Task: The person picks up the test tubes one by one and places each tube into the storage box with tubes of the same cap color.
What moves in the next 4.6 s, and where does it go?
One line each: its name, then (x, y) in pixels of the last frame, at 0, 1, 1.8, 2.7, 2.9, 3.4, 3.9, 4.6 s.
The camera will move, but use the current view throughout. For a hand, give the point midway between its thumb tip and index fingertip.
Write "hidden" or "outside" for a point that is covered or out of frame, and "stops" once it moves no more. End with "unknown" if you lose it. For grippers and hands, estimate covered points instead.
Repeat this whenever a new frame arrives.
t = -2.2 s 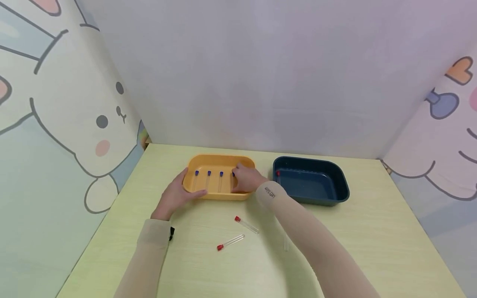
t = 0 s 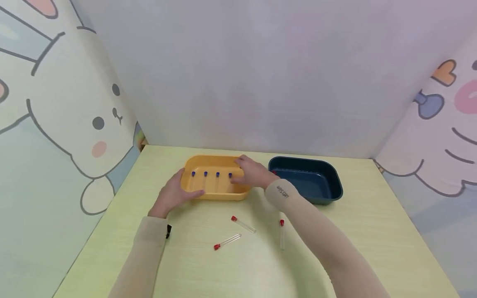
left hand: (190, 181) (202, 173) (216, 179) (232, 188) (236, 195) (241, 212) (243, 221) (240, 227)
right hand: (231, 171) (256, 166) (281, 166) (308, 169) (314, 169) (329, 169) (337, 174) (341, 179)

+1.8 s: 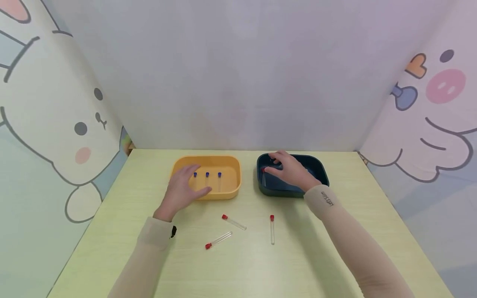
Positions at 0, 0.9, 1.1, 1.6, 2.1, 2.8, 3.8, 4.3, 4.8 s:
red-capped test tube: (234, 222) (234, 222) (234, 222) (234, 222) (234, 222) (235, 223) (243, 220) (248, 211) (250, 202)
left hand: (204, 179) (220, 187) (224, 193) (230, 209) (232, 219) (230, 224) (237, 223) (243, 215) (248, 204)
right hand: (267, 163) (294, 164) (299, 164) (314, 164) (321, 168) (326, 173) stops

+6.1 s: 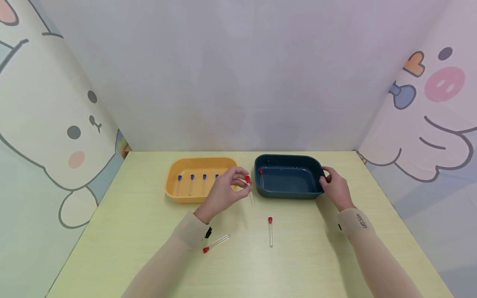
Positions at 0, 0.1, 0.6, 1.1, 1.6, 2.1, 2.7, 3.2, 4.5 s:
red-capped test tube: (250, 190) (250, 189) (251, 183) (256, 182) (268, 175) (273, 171) (275, 174) (274, 177) (275, 180)
left hand: (250, 184) (250, 183) (250, 175) (254, 174) (267, 167) (274, 165) (279, 169) (276, 178) (277, 176)

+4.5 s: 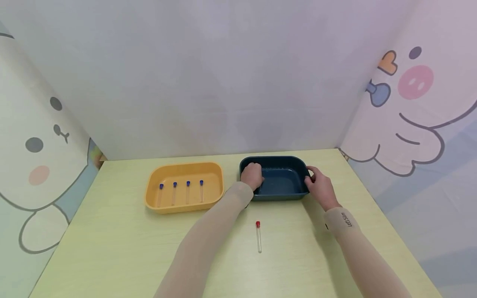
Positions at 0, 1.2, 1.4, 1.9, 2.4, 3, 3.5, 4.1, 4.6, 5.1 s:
left hand: (263, 178) (265, 179) (265, 181) (267, 178) (270, 171) (272, 187) (269, 209) (265, 231) (264, 244) (266, 242)

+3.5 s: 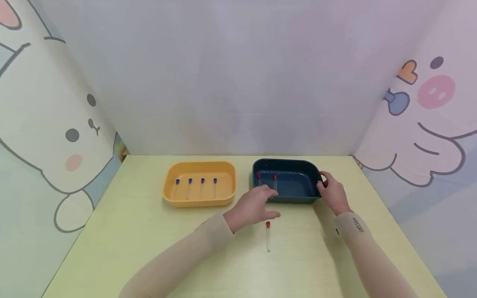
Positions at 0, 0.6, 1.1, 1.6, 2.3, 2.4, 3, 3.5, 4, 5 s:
red-capped test tube: (268, 237) (268, 237) (268, 237) (270, 235) (282, 219) (282, 215) (287, 193) (293, 180) (291, 176) (289, 182)
left hand: (280, 208) (275, 231) (274, 243) (275, 242) (287, 223) (288, 219) (294, 195) (298, 182) (297, 177) (297, 184)

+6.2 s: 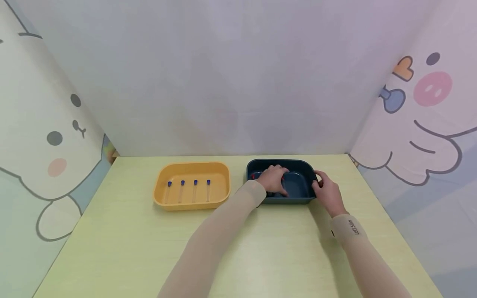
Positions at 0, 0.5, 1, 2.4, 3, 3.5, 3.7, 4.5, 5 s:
red-capped test tube: (208, 251) (208, 251) (208, 251) (208, 251) (208, 251) (208, 251) (208, 251) (212, 243) (231, 241)
left hand: (291, 184) (291, 178) (288, 174) (233, 201) (210, 224) (203, 251) (203, 256) (208, 248) (226, 241)

